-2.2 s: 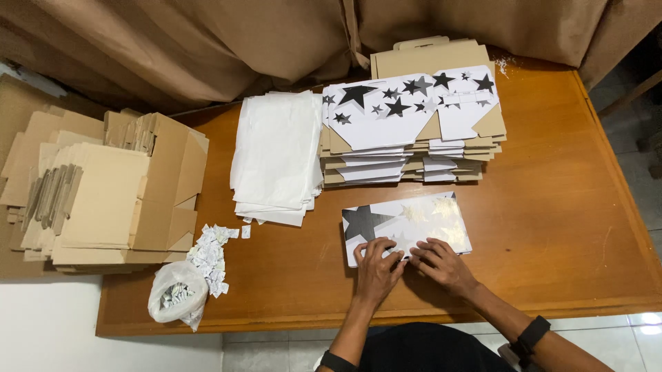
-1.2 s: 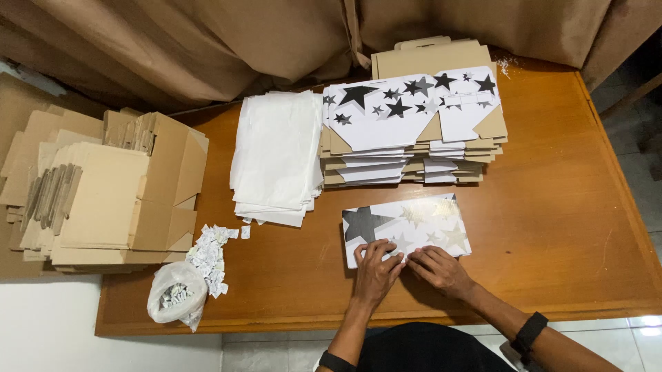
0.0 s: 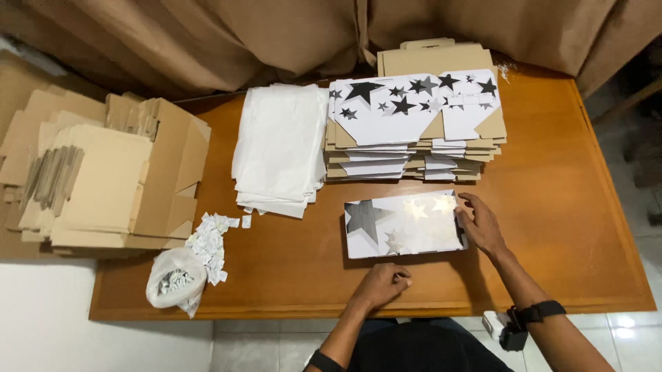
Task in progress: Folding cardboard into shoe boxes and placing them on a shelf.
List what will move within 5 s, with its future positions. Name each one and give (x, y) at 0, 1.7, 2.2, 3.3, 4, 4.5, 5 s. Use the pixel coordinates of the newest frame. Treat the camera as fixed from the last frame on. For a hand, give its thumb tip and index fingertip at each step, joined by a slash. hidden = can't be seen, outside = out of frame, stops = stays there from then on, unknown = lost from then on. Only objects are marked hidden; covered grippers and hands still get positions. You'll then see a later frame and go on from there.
star-patterned shoe box: (403, 225) outside hidden hidden hidden hidden hidden
right hand: (455, 211)/(462, 196) outside unknown

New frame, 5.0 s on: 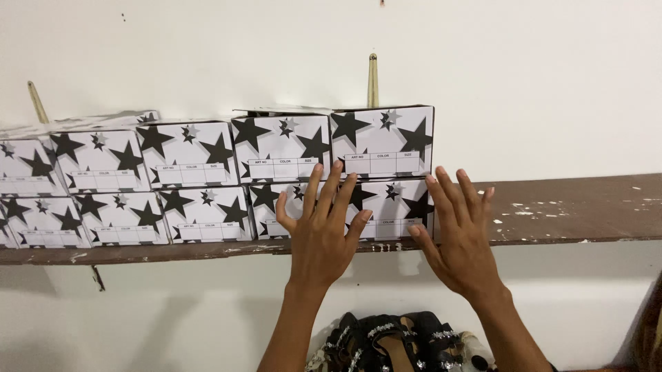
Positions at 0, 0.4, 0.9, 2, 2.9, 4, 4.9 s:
left hand: (367, 214)/(348, 183) outside outside unknown
right hand: (412, 230)/(431, 183) outside outside unknown

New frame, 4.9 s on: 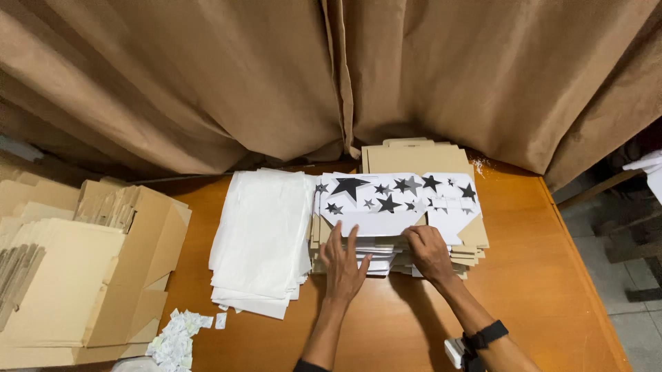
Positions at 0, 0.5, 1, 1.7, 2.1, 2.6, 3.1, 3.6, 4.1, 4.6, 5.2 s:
star-patterned foldable cardboard shoe box: (398, 202) (392, 241) (408, 284) (473, 367) (474, 361) (417, 362) (383, 358) outside outside outside outside
left hand: (368, 257)/(355, 230) (358, 280)/(321, 276) (351, 327)/(351, 332) outside/(425, 362) outside/(418, 356) outside/(355, 344) outside/(333, 341) (364, 364)/(323, 322) (366, 358)/(338, 322) (365, 364)/(343, 336) (369, 362)/(340, 354)
right hand: (411, 240)/(405, 233) (456, 249)/(459, 246) (534, 353)/(541, 350) outside outside outside/(496, 368) (428, 367)/(436, 361) outside/(443, 356) outside outside outside/(479, 366)

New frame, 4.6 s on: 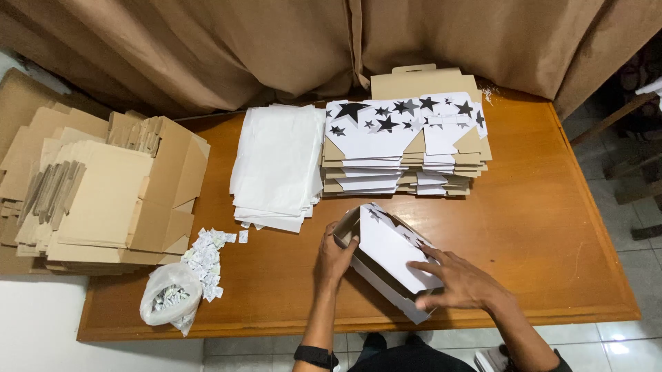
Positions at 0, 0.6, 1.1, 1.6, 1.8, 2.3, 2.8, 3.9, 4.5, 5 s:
left hand: (356, 238)/(339, 221) (360, 235)/(336, 236) (360, 245)/(330, 233) (353, 235)/(333, 228) (330, 232)/(326, 233) (364, 244)/(336, 228) (367, 239)/(341, 228) (391, 268)/(389, 255) stops
right hand: (419, 297)/(413, 264) (423, 264)/(455, 231) (419, 285)/(427, 234) (422, 279)/(434, 235) (424, 279)/(438, 234) (425, 279)/(435, 238) (426, 274)/(436, 231) (428, 274)/(438, 233) (453, 267)/(464, 233) (441, 262)/(443, 230)

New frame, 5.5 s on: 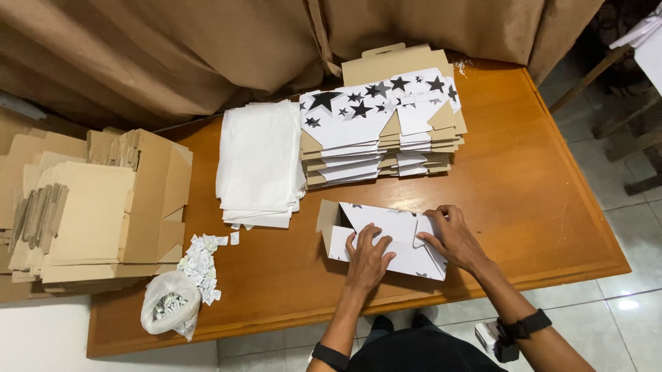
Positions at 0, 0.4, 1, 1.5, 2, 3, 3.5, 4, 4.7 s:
star-patterned foldable cardboard shoe box: (387, 241) (386, 241) (388, 244) (388, 249) (391, 250) (397, 250) (399, 250) (393, 260) (392, 243)
left hand: (394, 257)/(390, 241) (394, 258)/(392, 245) (379, 252)/(372, 243) (339, 247)/(338, 236) (375, 253)/(348, 228) (375, 248)/(344, 228) (371, 246)/(340, 227) (345, 240)/(330, 238) (339, 258)/(323, 248)
right hand: (420, 236)/(428, 214) (418, 234)/(430, 213) (413, 244)/(421, 219) (413, 246)/(423, 221) (396, 239)/(404, 218) (362, 234)/(365, 213) (372, 234)/(372, 216) (449, 235)/(458, 241) (447, 264)/(453, 224)

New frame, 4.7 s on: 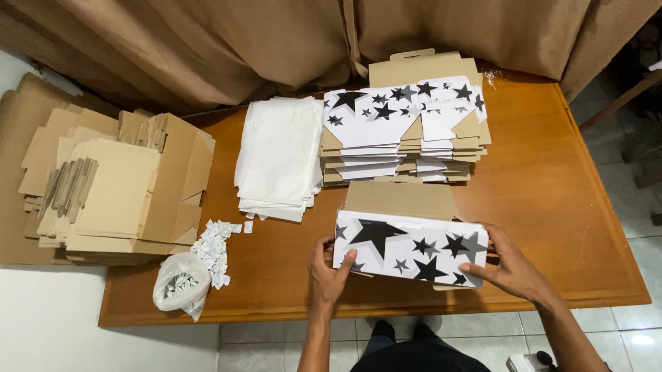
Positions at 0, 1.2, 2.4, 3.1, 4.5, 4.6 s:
star-patterned foldable cardboard shoe box: (408, 240) (408, 213) (413, 209) stops
left hand: (354, 250)/(336, 239) (367, 265)/(351, 235) (351, 260)/(328, 243) (267, 233)/(262, 227) (276, 203)/(275, 200) (273, 203)/(272, 200)
right hand: (463, 266)/(472, 226) (462, 264)/(465, 238) (433, 245)/(435, 211) (287, 229)/(292, 204) (299, 201)/(295, 194) (296, 200)/(293, 194)

